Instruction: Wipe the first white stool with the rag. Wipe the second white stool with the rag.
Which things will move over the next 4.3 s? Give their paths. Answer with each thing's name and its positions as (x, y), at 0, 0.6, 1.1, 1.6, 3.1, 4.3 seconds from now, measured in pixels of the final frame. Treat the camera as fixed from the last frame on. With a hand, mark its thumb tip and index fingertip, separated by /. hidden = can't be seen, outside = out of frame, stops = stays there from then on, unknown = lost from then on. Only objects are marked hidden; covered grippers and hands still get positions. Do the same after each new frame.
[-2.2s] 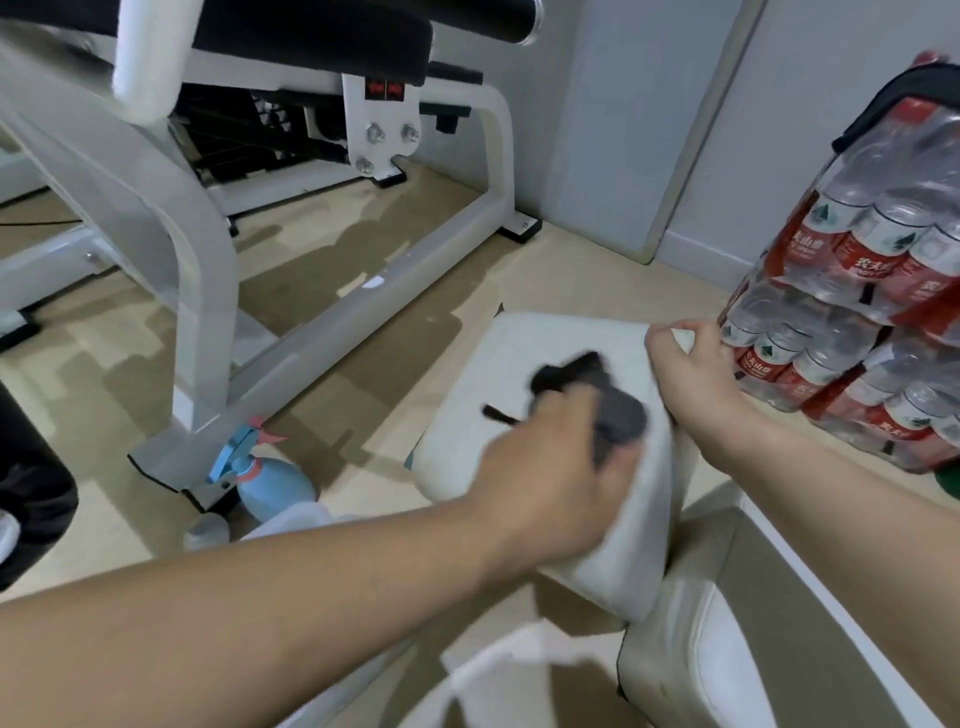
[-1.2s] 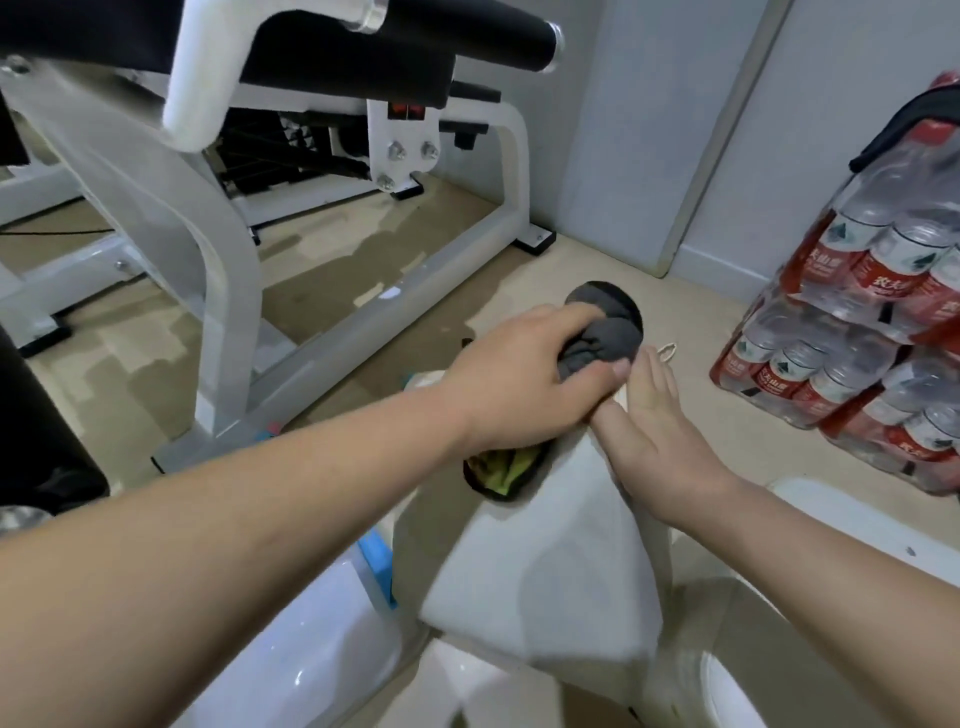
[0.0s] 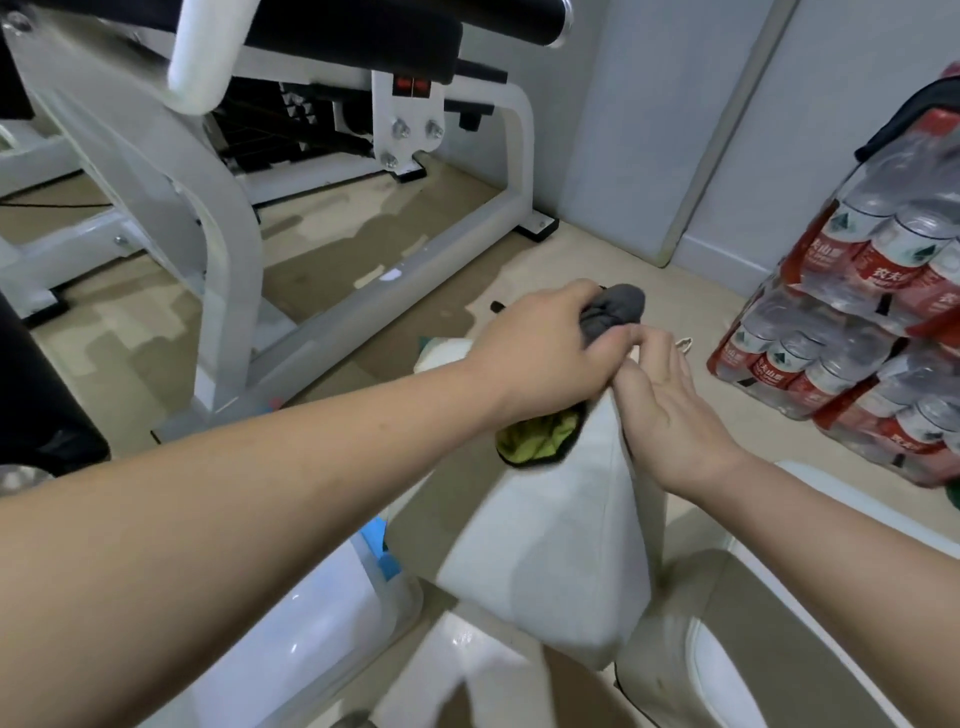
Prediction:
gray and green rag: (567, 383) (509, 315) (399, 428) (460, 331) (488, 447) outside
white cube stool: (533, 510) (531, 462) (556, 444) (566, 426) (537, 449) (531, 454)
white cube stool: (787, 608) (787, 608) (787, 608) (787, 608) (787, 608) outside
left hand: (633, 326)/(604, 321) (534, 313)/(510, 310) (418, 361)/(392, 378) (493, 361)/(470, 325) (475, 489)/(502, 454) (800, 716)/(785, 689)
right hand: (624, 356)/(609, 351) (529, 330)/(565, 293) (590, 293)/(642, 297) (609, 342)/(665, 320) (592, 487)/(596, 535) outside

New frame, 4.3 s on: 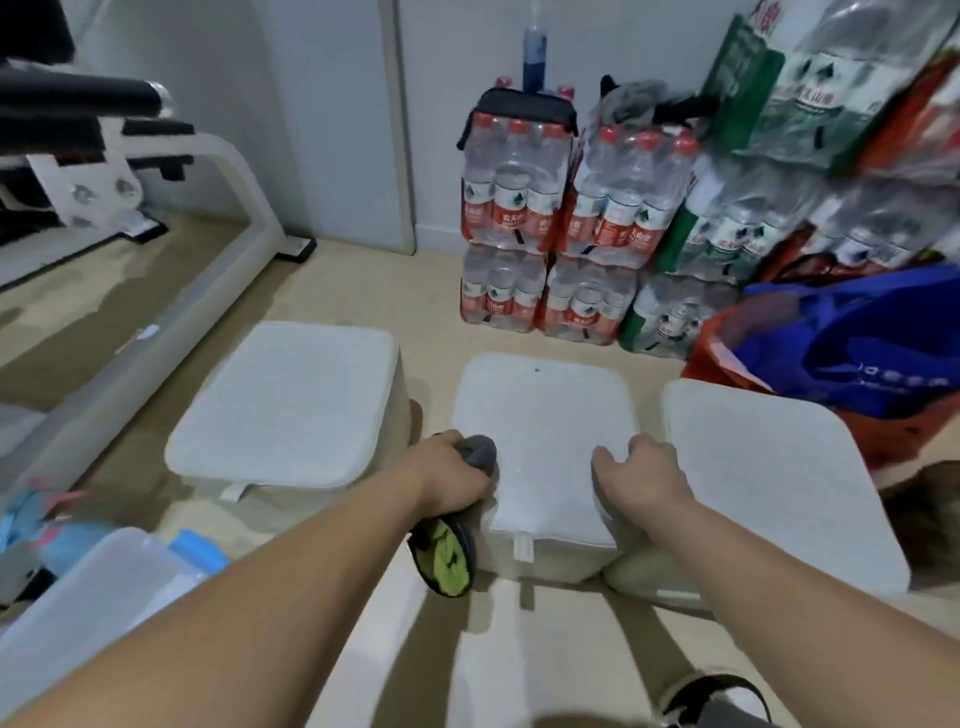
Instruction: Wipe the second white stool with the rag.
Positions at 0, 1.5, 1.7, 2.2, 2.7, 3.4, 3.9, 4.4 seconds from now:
gray and green rag: (450, 522) (483, 560) (446, 497) (435, 494) (463, 526) (600, 511) (428, 527) (518, 444)
white cube stool: (543, 462) (511, 544) stops
left hand: (475, 481)/(469, 473) (516, 599)/(500, 535) (468, 495)/(458, 458) (455, 486)/(439, 455) (490, 531)/(471, 497) (615, 534)/(617, 492) (442, 510)/(417, 484) (537, 425)/(526, 400)
right hand: (598, 446)/(623, 453) (619, 524)/(614, 533) (617, 524)/(613, 528) (609, 524)/(612, 532) (609, 525)/(611, 533) (654, 524)/(619, 542) (611, 507)/(636, 546) (608, 499)/(623, 528)

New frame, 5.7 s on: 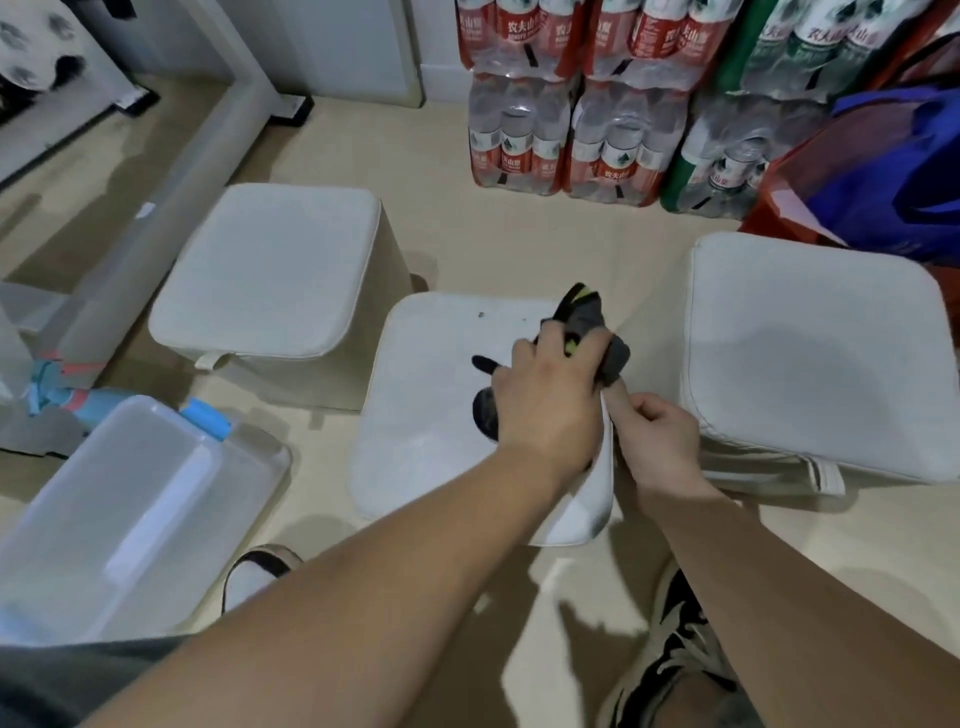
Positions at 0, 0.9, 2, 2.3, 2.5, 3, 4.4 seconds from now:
gray and green rag: (570, 353) (366, 567) (427, 343) (438, 376) (423, 467) (453, 356) (577, 332)
white cube stool: (480, 417) (482, 444) (503, 437) (509, 408) (501, 398) (506, 411) (497, 428)
left hand: (586, 379)/(595, 337) (358, 520)/(364, 519) (459, 379)/(433, 313) (455, 413)/(439, 365) (443, 488)/(425, 451) (481, 408)/(462, 345) (588, 389)/(582, 308)
right hand: (607, 383)/(617, 423) (564, 448)/(583, 463) (527, 327)/(558, 314) (540, 298)/(572, 292) (535, 286)/(567, 284) (553, 277)/(559, 286) (595, 324)/(590, 346)

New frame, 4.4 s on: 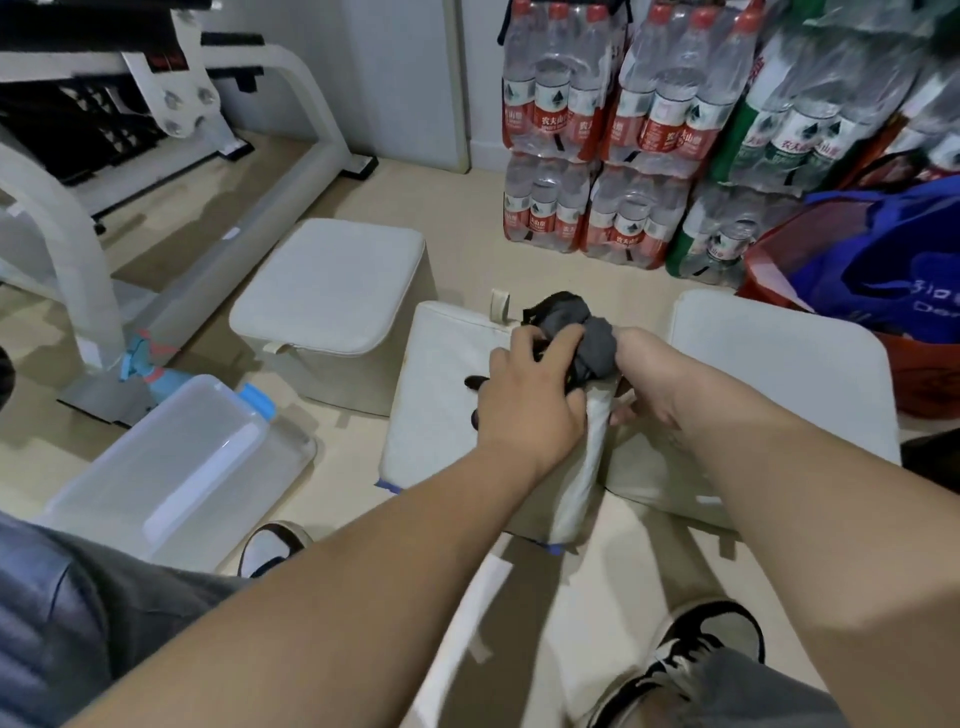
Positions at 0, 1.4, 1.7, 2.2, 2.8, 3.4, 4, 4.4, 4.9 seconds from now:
gray and green rag: (567, 345) (481, 450) (470, 361) (414, 438) (440, 486) (576, 448) (376, 406) (353, 553) (321, 562)
white cube stool: (498, 425) (501, 435) (504, 433) (505, 435) (496, 438) (495, 444) (490, 475) (478, 518) (455, 526)
left hand: (572, 390)/(573, 328) (483, 449)/(486, 403) (478, 404)/(468, 337) (415, 431)/(402, 390) (449, 501)/(441, 454) (582, 507)/(594, 447) (364, 378)/(367, 344) (378, 500)/(374, 500) (334, 497)/(320, 500)
right hand: (585, 345)/(582, 367) (541, 332)/(555, 345) (544, 329)/(559, 342) (535, 333)/(553, 345) (535, 336)/(551, 351) (565, 352)/(557, 359) (565, 402)/(618, 391) (553, 493)/(547, 521) (545, 508)/(540, 536)

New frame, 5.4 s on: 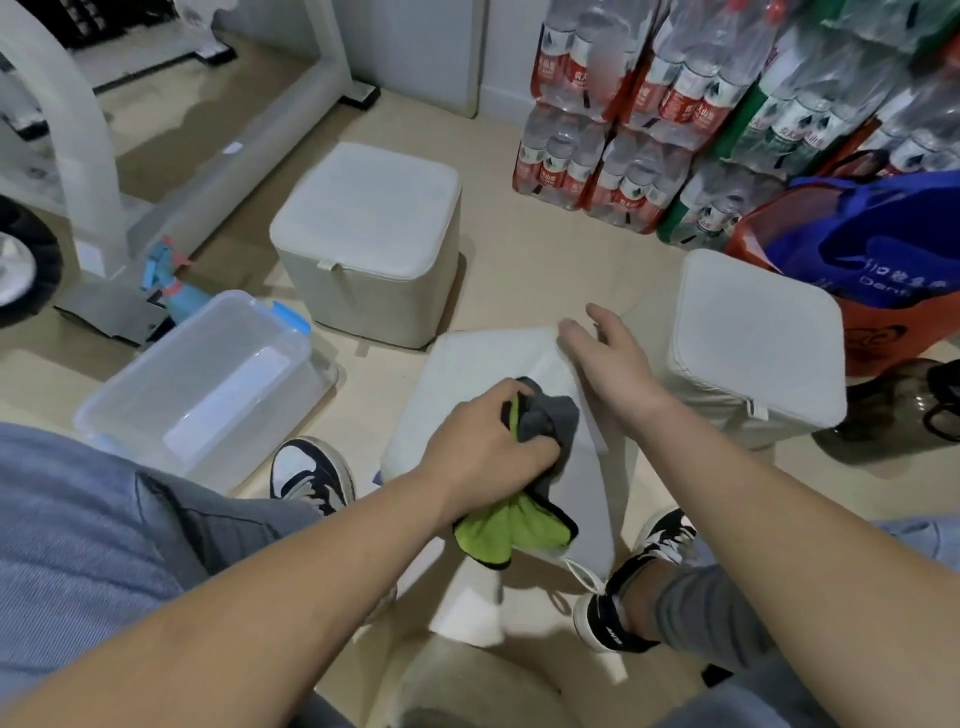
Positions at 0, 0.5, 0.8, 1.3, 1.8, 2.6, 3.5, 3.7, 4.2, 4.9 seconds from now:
gray and green rag: (521, 483) (556, 400) (520, 385) (489, 397) (492, 397) (575, 452) (499, 393) (544, 404) (535, 403) (427, 396)
white cube stool: (510, 447) (525, 451) (522, 448) (518, 444) (525, 442) (524, 443) (528, 453) (517, 455) (512, 461) (503, 468)
left hand: (546, 445)/(541, 412) (601, 421)/(586, 387) (554, 394)/(525, 364) (502, 417)/(482, 379) (504, 416)/(482, 378) (577, 500)/(569, 443) (519, 398)/(494, 359) (558, 422)/(546, 370) (572, 360)/(553, 328) (424, 366)/(402, 345)
right hand: (566, 324)/(587, 309) (604, 337)/(618, 333) (590, 329)/(598, 323) (567, 328)/(576, 318) (582, 330)/(586, 322) (606, 337)/(609, 326) (588, 338)/(598, 323) (572, 333)/(579, 332) (577, 340)/(573, 343) (570, 340)/(554, 340)

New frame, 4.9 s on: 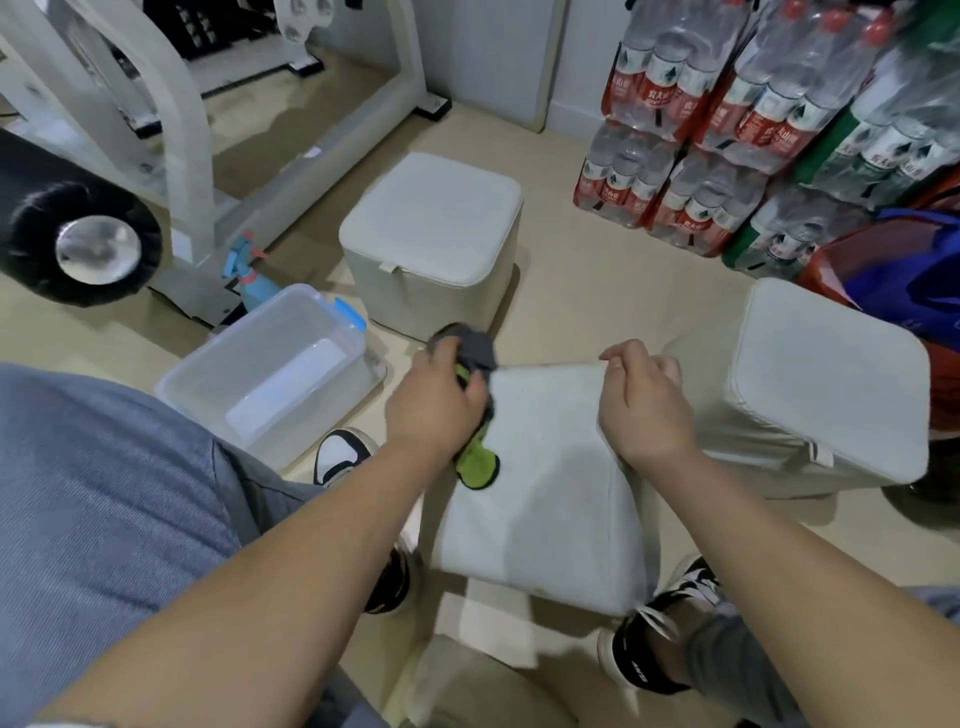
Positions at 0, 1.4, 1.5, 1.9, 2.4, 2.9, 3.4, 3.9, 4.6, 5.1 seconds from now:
gray and green rag: (471, 402) (482, 371) (536, 392) (490, 430) (509, 460) (499, 465) (546, 463) (587, 405) (486, 383) (454, 363)
white cube stool: (540, 483) (534, 508) (538, 521) (540, 524) (554, 528) (546, 532) (540, 432) (544, 439) (557, 435) (533, 451)
left hand: (472, 374)/(452, 350) (504, 342)/(488, 314) (559, 377)/(546, 334) (496, 382)/(492, 363) (578, 478)/(551, 383) (558, 515)/(550, 386) (556, 531)/(556, 438) (607, 446)/(596, 382) (499, 394)/(474, 353) (466, 374)/(442, 332)
right hand: (622, 361)/(605, 360) (574, 365)/(561, 371) (567, 371)/(569, 372) (605, 365)/(637, 375) (579, 370)/(566, 408) (552, 356)/(545, 393) (587, 337)/(623, 331) (630, 328)/(631, 331) (635, 337)/(631, 339) (611, 343)/(598, 350)

